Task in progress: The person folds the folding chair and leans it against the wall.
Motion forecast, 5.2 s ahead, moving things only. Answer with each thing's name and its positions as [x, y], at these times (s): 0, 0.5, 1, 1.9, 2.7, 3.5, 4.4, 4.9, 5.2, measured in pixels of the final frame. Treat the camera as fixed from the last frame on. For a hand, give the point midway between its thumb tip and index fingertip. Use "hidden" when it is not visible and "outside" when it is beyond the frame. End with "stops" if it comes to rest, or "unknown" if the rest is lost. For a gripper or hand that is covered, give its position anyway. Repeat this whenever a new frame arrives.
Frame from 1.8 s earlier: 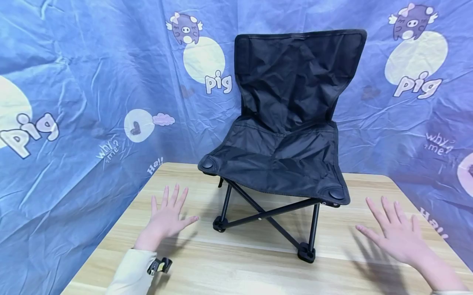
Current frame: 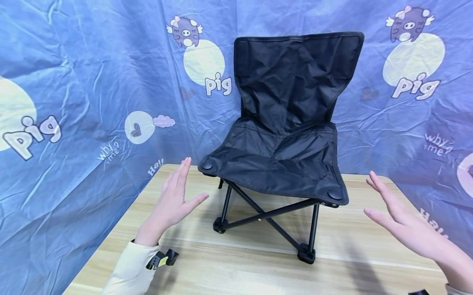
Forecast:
left hand: [201, 178] [202, 175] [205, 173] [209, 168] [207, 168] [207, 168] [209, 167] [211, 166] [213, 165]
right hand: [378, 193] [382, 193] [372, 194] [351, 194] [348, 196] [349, 194] [350, 190] stops

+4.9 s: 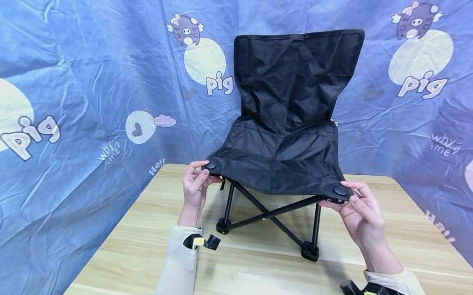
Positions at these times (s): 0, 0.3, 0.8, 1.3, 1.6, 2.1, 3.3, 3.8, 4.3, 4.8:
left hand: [212, 167] [213, 166] [214, 163] [216, 160] [216, 159] [217, 157] [221, 154] [224, 151] [229, 148] [233, 146]
right hand: [354, 191] [354, 189] [351, 183] [350, 179] [349, 176] [347, 174] [345, 169] [342, 163] [339, 158] [336, 153]

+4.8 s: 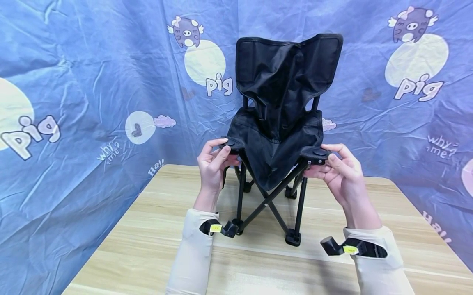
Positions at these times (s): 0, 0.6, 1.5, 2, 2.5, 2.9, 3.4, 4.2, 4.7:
left hand: [232, 145] [235, 143] [244, 139] [250, 137] [260, 136] [263, 135] [267, 136] [267, 135] [259, 139]
right hand: [333, 152] [331, 147] [325, 142] [322, 139] [320, 137] [317, 136] [316, 134] [314, 134] [322, 141]

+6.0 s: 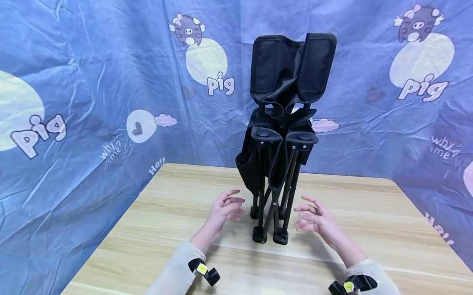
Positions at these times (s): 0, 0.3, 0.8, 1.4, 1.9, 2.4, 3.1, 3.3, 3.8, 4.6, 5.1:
black folding chair: [282, 138] [282, 138] [282, 138] [282, 139] [283, 138] [282, 138] [282, 136] [282, 136] [282, 133] [281, 130] [281, 129]
left hand: [244, 199] [251, 218] [255, 228] [259, 234] [261, 234] [262, 233] [262, 227] [262, 226] [262, 222] [262, 215] [262, 210]
right hand: [307, 206] [302, 222] [297, 234] [291, 237] [291, 240] [290, 237] [289, 232] [289, 231] [289, 226] [288, 220] [287, 216]

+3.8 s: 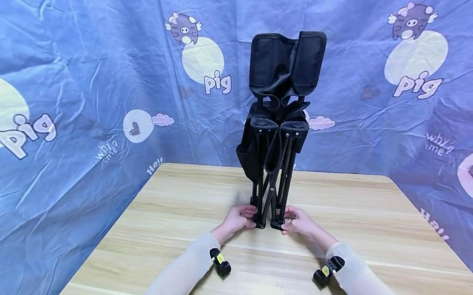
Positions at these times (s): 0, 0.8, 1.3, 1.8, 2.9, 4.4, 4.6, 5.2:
black folding chair: [279, 132] [278, 129] [278, 127] [277, 126] [277, 124] stops
left hand: [260, 220] [260, 213] [260, 208] [260, 205] [260, 199] [259, 193] stops
right hand: [286, 224] [285, 218] [285, 214] [285, 211] [283, 205] [283, 199] stops

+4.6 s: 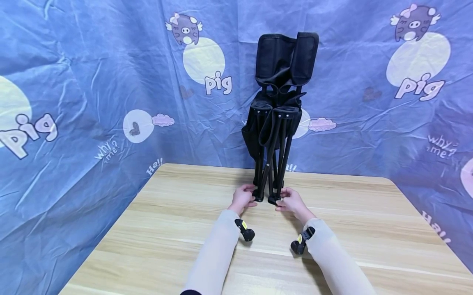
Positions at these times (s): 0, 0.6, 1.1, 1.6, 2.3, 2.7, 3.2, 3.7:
right hand: [283, 200] [283, 197] [283, 196] [283, 195] [282, 193] stops

